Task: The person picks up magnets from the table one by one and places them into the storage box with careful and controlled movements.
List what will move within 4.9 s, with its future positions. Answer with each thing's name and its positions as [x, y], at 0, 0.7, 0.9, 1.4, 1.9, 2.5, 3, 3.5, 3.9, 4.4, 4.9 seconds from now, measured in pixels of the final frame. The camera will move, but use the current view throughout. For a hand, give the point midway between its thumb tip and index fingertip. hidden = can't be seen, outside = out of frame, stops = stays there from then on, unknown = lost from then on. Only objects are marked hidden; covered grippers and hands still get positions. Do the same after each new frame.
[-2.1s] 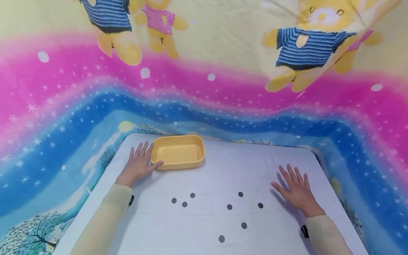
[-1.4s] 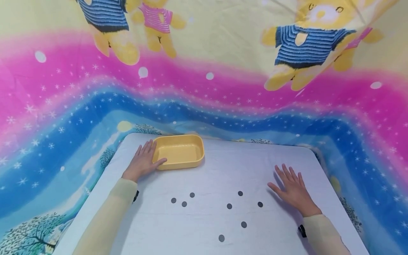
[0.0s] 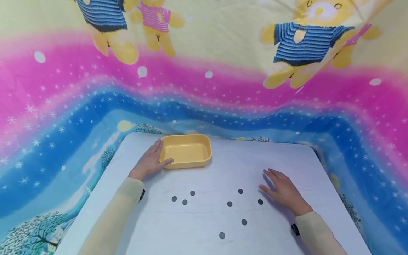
yellow plastic storage box: [186, 151] [200, 153] [204, 154] [212, 155] [218, 157] stops
dark round magnet: [240, 191] [240, 191] [240, 191] [240, 191] [240, 191] [240, 191] [240, 192] [239, 193] [235, 183] [232, 165] [227, 157]
left hand: [168, 150] [183, 151] [187, 152] [195, 153] [201, 155] unknown
right hand: [265, 180] [255, 185] [251, 186] [245, 190] [243, 193] [243, 195] [242, 194] [241, 195] [238, 185] [235, 167] [230, 158]

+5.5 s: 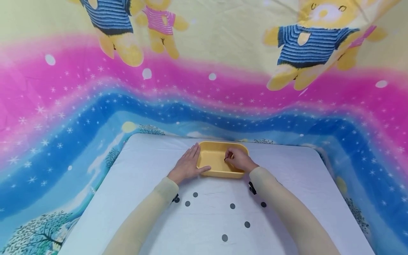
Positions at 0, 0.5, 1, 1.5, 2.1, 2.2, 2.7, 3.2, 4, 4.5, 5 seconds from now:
dark round magnet: [263, 205] [263, 205] [263, 205] [263, 205] [263, 205] [263, 205] [263, 205] [263, 203] [262, 203] [254, 191] [244, 171]
right hand: [228, 160] [228, 161] [227, 159] [235, 162] [256, 178] [259, 182] [265, 201] [265, 205] [263, 204] [256, 193] [247, 173]

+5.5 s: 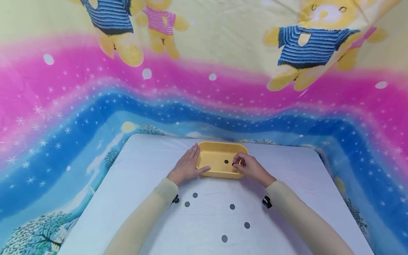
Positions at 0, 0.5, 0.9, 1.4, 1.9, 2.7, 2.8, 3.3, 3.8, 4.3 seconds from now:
right hand: [236, 166] [232, 165] [230, 165] [230, 167] [231, 167] [229, 164] [230, 164] [237, 169] [246, 188] [252, 212]

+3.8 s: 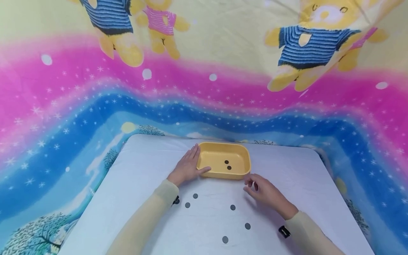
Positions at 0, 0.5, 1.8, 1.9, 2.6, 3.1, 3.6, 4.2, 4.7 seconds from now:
dark round magnet: [247, 226] [247, 226] [247, 226] [247, 226] [247, 225] [246, 227] [246, 214] [244, 188] [237, 175]
right hand: [247, 188] [253, 213] [251, 226] [250, 226] [249, 228] [248, 229] [249, 215] [246, 190] [240, 177]

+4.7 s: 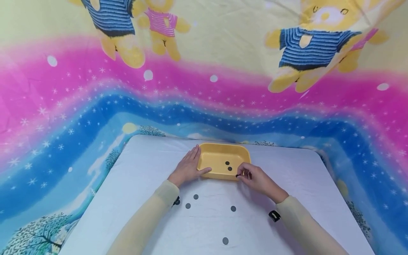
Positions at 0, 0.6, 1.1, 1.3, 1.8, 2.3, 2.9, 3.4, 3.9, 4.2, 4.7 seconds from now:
dark round magnet: [238, 176] [233, 165] [229, 165] [228, 165] [225, 166] stops
right hand: [240, 178] [234, 167] [231, 165] [230, 166] [227, 167] [225, 168] [225, 168] [225, 168] [225, 165] [225, 162] [229, 164]

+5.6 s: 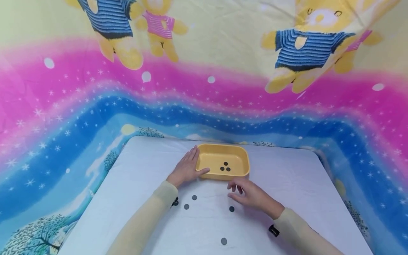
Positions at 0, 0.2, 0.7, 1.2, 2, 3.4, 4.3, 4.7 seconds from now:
dark round magnet: [224, 242] [224, 242] [224, 242] [224, 242] [224, 241] [223, 226] [227, 179] [226, 168]
right hand: [230, 194] [228, 204] [226, 229] [226, 242] [226, 244] [225, 228] [229, 181] [229, 170]

